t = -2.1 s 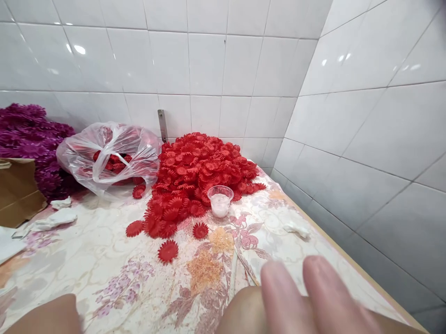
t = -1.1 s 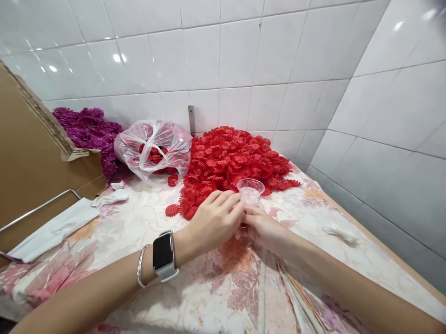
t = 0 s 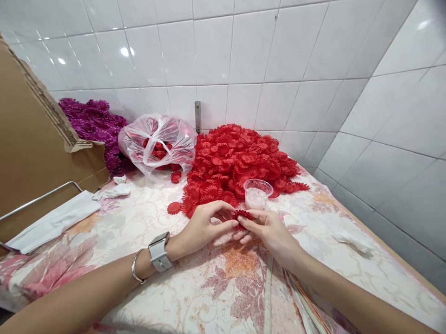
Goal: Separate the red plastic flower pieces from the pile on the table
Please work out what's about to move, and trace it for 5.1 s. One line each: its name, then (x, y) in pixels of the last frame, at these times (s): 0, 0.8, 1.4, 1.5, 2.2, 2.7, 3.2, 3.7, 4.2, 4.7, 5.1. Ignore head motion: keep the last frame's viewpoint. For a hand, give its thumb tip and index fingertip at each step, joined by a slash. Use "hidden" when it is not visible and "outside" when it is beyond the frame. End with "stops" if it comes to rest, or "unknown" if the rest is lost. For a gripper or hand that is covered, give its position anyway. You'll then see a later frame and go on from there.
stack of red plastic flower pieces: (241, 215) (248, 226) (247, 214) (246, 215) (248, 218) (249, 212) (246, 218) (250, 226) (251, 210) (244, 217) (248, 227)
left hand: (238, 222)/(238, 216) (242, 231)/(237, 229) (220, 211)/(227, 205) (220, 211)/(228, 206) (243, 228)/(242, 224) (226, 207)/(220, 207) (239, 221)/(238, 221) (242, 227)/(239, 229) (230, 217)/(228, 211) (238, 221)/(239, 221) (242, 230)/(237, 230)
right hand: (234, 217)/(232, 221) (239, 228)/(246, 235) (239, 208)/(237, 214) (237, 212)/(233, 214) (234, 215)/(238, 230) (242, 205)/(240, 214) (237, 214)/(240, 229) (235, 229)/(247, 238) (245, 206)/(246, 219) (235, 216)/(238, 233) (233, 229)/(245, 243)

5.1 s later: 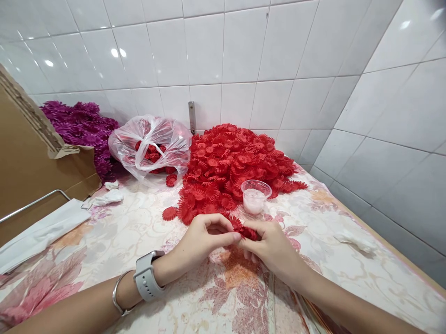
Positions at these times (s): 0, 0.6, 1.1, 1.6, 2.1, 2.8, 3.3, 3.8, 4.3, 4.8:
stack of red plastic flower pieces: (247, 233) (249, 217) (241, 222) (240, 224) (244, 225) (243, 224) (248, 218) (242, 222) (244, 237) (244, 222)
left hand: (241, 236)/(236, 237) (229, 213)/(222, 220) (234, 224)/(235, 224) (233, 226)/(232, 227) (239, 230)/(239, 231) (233, 219)/(224, 224) (217, 220)/(226, 217) (238, 228)/(239, 229) (238, 235)/(236, 239) (233, 220)/(224, 228)
right hand: (232, 236)/(245, 249) (242, 207)/(236, 224) (234, 220)/(235, 234) (232, 223)/(234, 244) (233, 227)/(241, 249) (239, 211)/(237, 230) (237, 214)/(234, 219) (234, 220)/(234, 232) (234, 237)/(243, 249) (239, 210)/(236, 228)

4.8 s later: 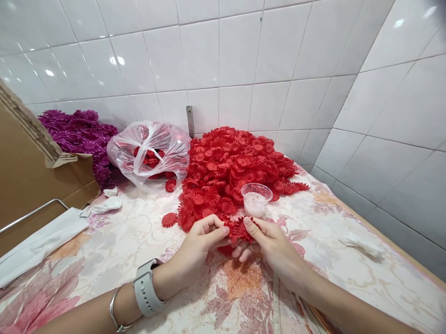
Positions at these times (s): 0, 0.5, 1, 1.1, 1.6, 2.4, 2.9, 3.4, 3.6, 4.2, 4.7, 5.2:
stack of red plastic flower pieces: (245, 228) (248, 223) (250, 240) (249, 242) (240, 230) (247, 222) (248, 224) (241, 231) (242, 230) (245, 219) (244, 223) (245, 230)
left hand: (234, 227)/(224, 235) (224, 223)/(223, 219) (243, 241)/(239, 238) (242, 240)/(238, 241) (241, 239)/(231, 234) (236, 228)/(228, 228) (234, 231)/(219, 223) (240, 236)/(239, 237) (237, 233)/(240, 243) (221, 222)/(222, 216) (225, 227)/(229, 225) (240, 238)/(238, 236)
right hand: (240, 216)/(237, 235) (240, 220)/(239, 237) (236, 241)/(248, 249) (235, 242)/(247, 251) (236, 228)/(237, 247) (241, 217)/(238, 230) (243, 217)/(248, 231) (241, 233)/(226, 226) (239, 223)/(240, 243) (240, 217)/(239, 231) (238, 221)/(239, 235) (233, 234)/(240, 250)

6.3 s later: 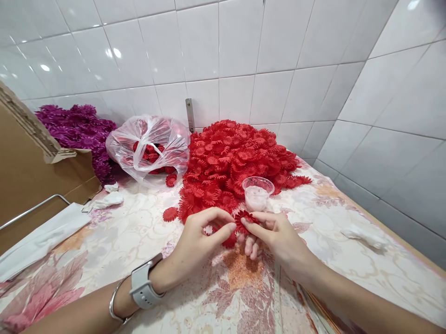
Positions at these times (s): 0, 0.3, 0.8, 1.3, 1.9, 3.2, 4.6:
stack of red plastic flower pieces: (243, 221) (251, 233) (247, 219) (247, 213) (250, 230) (245, 223) (249, 209)
left hand: (235, 224)/(237, 226) (243, 237)/(236, 236) (236, 225)/(225, 231) (217, 216)/(218, 207) (243, 236)/(239, 232) (230, 224)/(235, 226) (224, 215)/(222, 206)
right hand: (236, 219)/(239, 232) (234, 234)/(249, 241) (241, 214)/(237, 223) (241, 212)/(240, 221) (235, 233)/(249, 242) (236, 219)/(235, 226) (244, 209)/(240, 208)

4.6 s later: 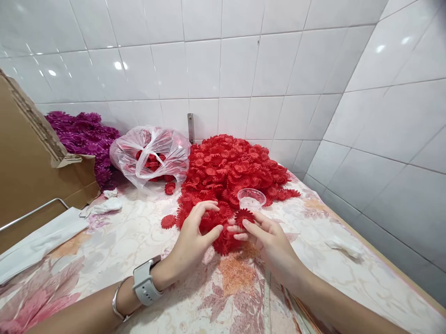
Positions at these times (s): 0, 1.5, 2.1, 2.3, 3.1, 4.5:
stack of red plastic flower pieces: (244, 218) (246, 226) (240, 232) (243, 242) (246, 220) (252, 216)
left hand: (221, 223)/(220, 214) (216, 221)/(209, 223) (235, 235)/(234, 236) (238, 244)/(233, 244) (214, 218)/(209, 215) (218, 215)/(211, 217)
right hand: (240, 218)/(236, 217) (241, 220)/(239, 223) (229, 234)/(245, 243) (230, 242)/(247, 251) (241, 216)/(238, 219) (245, 215)/(243, 215)

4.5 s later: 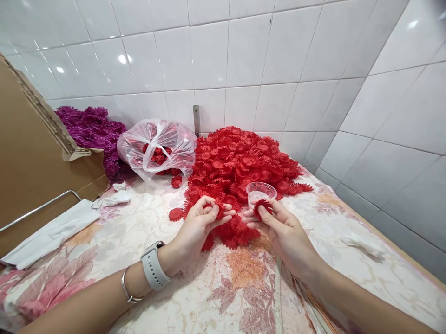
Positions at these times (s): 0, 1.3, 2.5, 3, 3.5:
stack of red plastic flower pieces: (262, 210) (243, 226) (248, 233) (244, 223) (251, 223)
left hand: (226, 208)/(218, 210) (243, 226)/(238, 236) (246, 235)/(243, 237) (242, 223)/(231, 233) (239, 222)/(227, 228)
right hand: (255, 208)/(252, 208) (242, 225)/(235, 209) (241, 236)/(241, 225) (244, 219)/(239, 210) (247, 221)/(244, 211)

